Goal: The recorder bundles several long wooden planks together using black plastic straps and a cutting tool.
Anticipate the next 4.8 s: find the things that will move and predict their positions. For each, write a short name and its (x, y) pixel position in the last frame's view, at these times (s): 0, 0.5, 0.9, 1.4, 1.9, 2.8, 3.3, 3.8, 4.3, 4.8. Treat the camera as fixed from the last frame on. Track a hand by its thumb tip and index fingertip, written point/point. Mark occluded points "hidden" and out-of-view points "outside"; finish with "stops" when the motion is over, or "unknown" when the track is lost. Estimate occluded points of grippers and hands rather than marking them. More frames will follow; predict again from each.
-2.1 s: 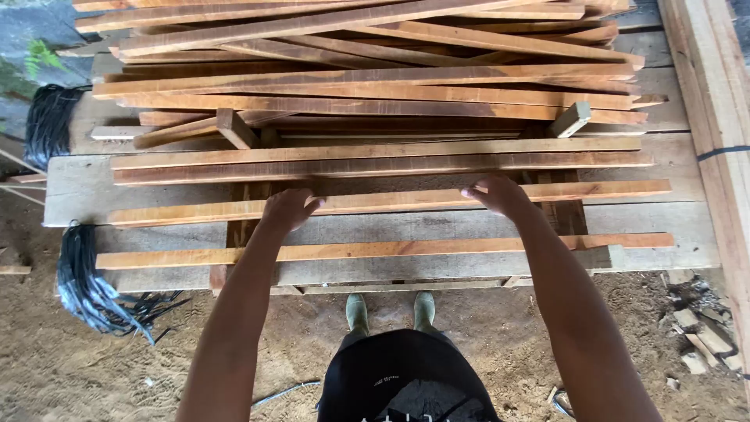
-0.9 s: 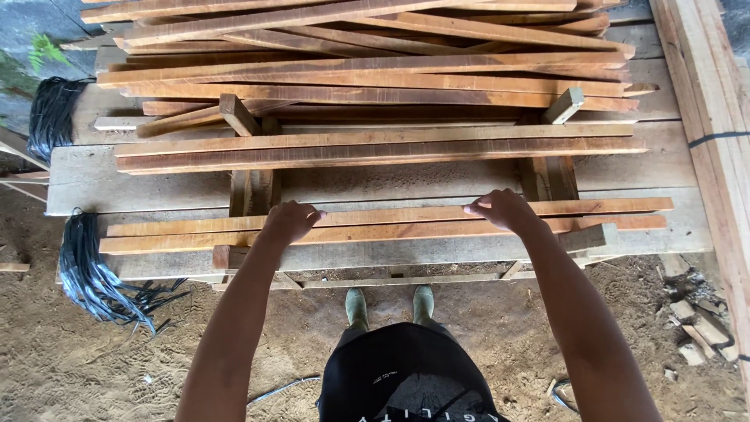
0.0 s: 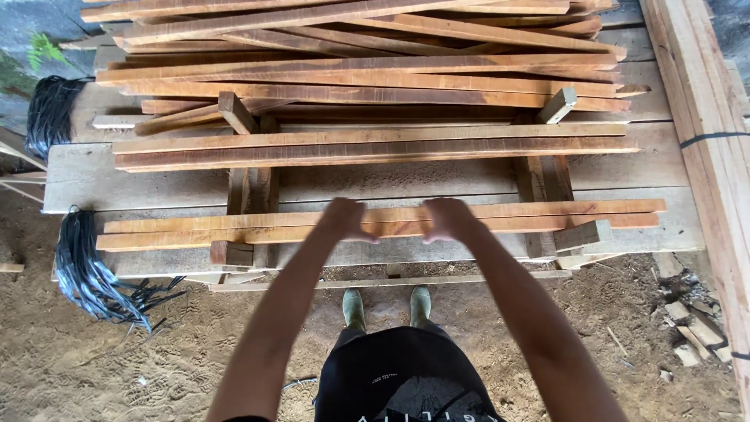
dark reddish-brown wooden plank: (379, 150) (379, 150) (379, 150) (379, 150) (379, 150) (377, 153) (378, 156) (374, 155) (374, 165) (376, 167)
left hand: (373, 244)/(356, 219) (353, 241)/(350, 215) (296, 248)/(295, 218) (296, 250)/(293, 220) (312, 215)/(298, 216) (306, 146)/(303, 164) (294, 151)/(295, 161) (292, 152)/(293, 160) (291, 161)/(298, 174) (305, 154)/(298, 156)
right hand: (428, 245)/(427, 213) (439, 236)/(438, 210) (494, 237)/(485, 208) (492, 242)/(483, 210) (454, 213)/(479, 209) (464, 136)/(474, 157) (476, 136)/(472, 149) (475, 143)/(479, 157) (478, 150)/(475, 163) (460, 153)/(467, 151)

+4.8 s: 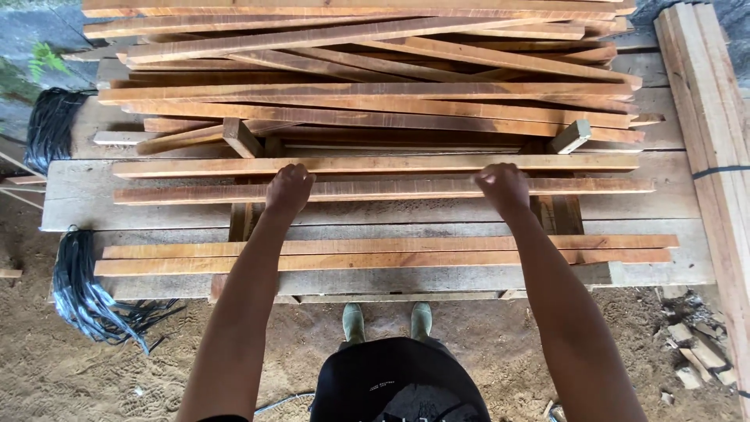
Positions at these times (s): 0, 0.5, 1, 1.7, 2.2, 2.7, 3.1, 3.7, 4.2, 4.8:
dark reddish-brown wooden plank: (384, 190) (383, 189) (384, 187) (382, 198) (388, 222) (387, 230) (385, 235) stops
left hand: (313, 177)/(306, 178) (309, 193)/(306, 185) (313, 190)/(302, 183) (313, 195)/(303, 189) (314, 221)/(303, 215) (311, 231)/(303, 226) (352, 270)/(318, 231) (341, 273)/(349, 222) (308, 271)/(306, 226) (328, 240)/(310, 228)
right hand: (472, 180)/(478, 178) (465, 187)/(474, 178) (466, 189)/(476, 180) (464, 201)/(477, 194) (470, 226)/(477, 219) (469, 237)/(478, 227) (451, 279)/(470, 231) (445, 279)/(441, 227) (487, 270)/(484, 226) (459, 241)/(482, 227)

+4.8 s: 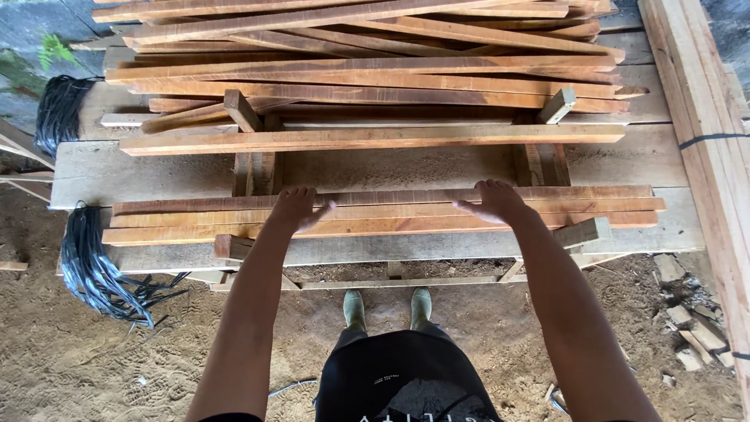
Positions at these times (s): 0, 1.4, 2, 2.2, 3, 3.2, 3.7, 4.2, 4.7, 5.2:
light tan wooden plank: (373, 138) (378, 135) (376, 143) (375, 143) (379, 149) (380, 158) (379, 175) (377, 180) stops
left hand: (332, 206)/(314, 198) (316, 152)/(312, 131) (312, 149)/(310, 143) (317, 150)/(311, 143) (320, 152)/(315, 148) (320, 162)/(314, 161) (318, 178)/(315, 173) (319, 179)/(314, 180) (348, 189)/(344, 190) (388, 183)/(379, 183)
right hand: (457, 203)/(479, 193) (474, 143)/(470, 119) (474, 148)/(473, 139) (470, 146)/(469, 136) (458, 137)/(469, 134) (458, 147)/(470, 144) (462, 171)/(473, 166) (460, 181)/(475, 175) (419, 190)/(432, 182) (399, 190)/(409, 177)

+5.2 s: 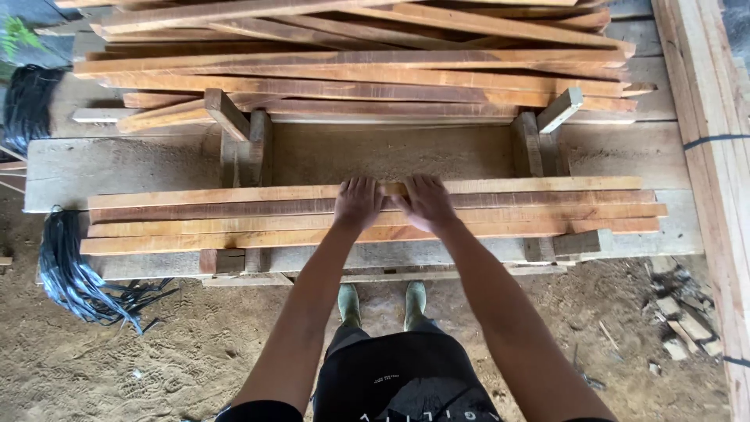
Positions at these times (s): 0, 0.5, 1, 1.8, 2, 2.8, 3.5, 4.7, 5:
left hand: (383, 189)/(374, 189) (285, 180)/(281, 186) (278, 180)/(276, 191) (372, 197)/(358, 190) (375, 197)/(358, 186) (308, 194)/(296, 189) (312, 189)/(299, 187) (394, 194)/(377, 187) (396, 193)/(377, 186)
right hand: (395, 198)/(405, 184) (474, 186)/(486, 178) (472, 184)/(482, 177) (380, 213)/(398, 178) (394, 204)/(403, 175) (472, 190)/(487, 178) (467, 190)/(484, 182) (456, 193)/(477, 183) (456, 193)/(476, 181)

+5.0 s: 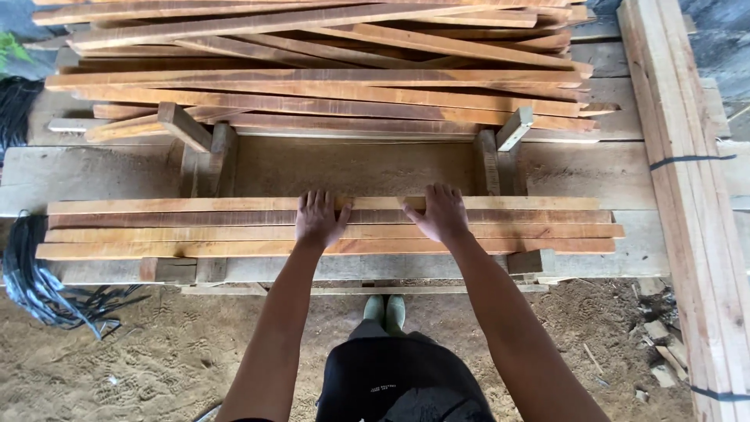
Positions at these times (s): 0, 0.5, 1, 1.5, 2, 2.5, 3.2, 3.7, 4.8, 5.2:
left hand: (348, 209)/(331, 201) (345, 211)/(331, 201) (412, 212)/(400, 205) (410, 211)/(401, 204) (449, 213)/(440, 203) (450, 214)/(438, 204) (452, 211)/(439, 205) (452, 211)/(438, 205) (422, 211)/(414, 208) (322, 203)/(309, 207)
right hand: (406, 211)/(428, 200) (406, 212)/(430, 202) (422, 213)/(433, 200) (530, 220)/(536, 203) (540, 220)/(558, 205) (539, 220)/(558, 207) (535, 214)/(554, 208) (512, 222)/(531, 203) (435, 226)/(457, 204) (401, 221)/(424, 203)

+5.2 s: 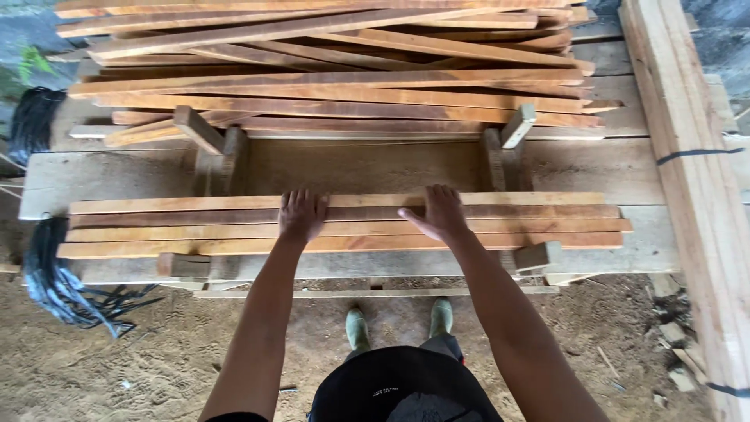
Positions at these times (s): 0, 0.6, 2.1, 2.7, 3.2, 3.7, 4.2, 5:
light tan wooden plank: (337, 200) (337, 202) (319, 201) (317, 202) (341, 204) (322, 201) (318, 202) (315, 202)
left hand: (325, 200)/(313, 204) (318, 204)/(307, 201) (319, 203)/(308, 199) (315, 203)/(309, 200) (250, 206)/(248, 200) (195, 203)/(183, 202) (190, 204)/(180, 203) (188, 205)/(180, 204)
right hand: (403, 214)/(425, 197) (402, 215)/(426, 199) (402, 212)/(424, 201) (328, 212)/(344, 200) (317, 206)/(332, 203) (252, 215)/(278, 204) (257, 215)/(279, 205) (252, 209)/(275, 202)

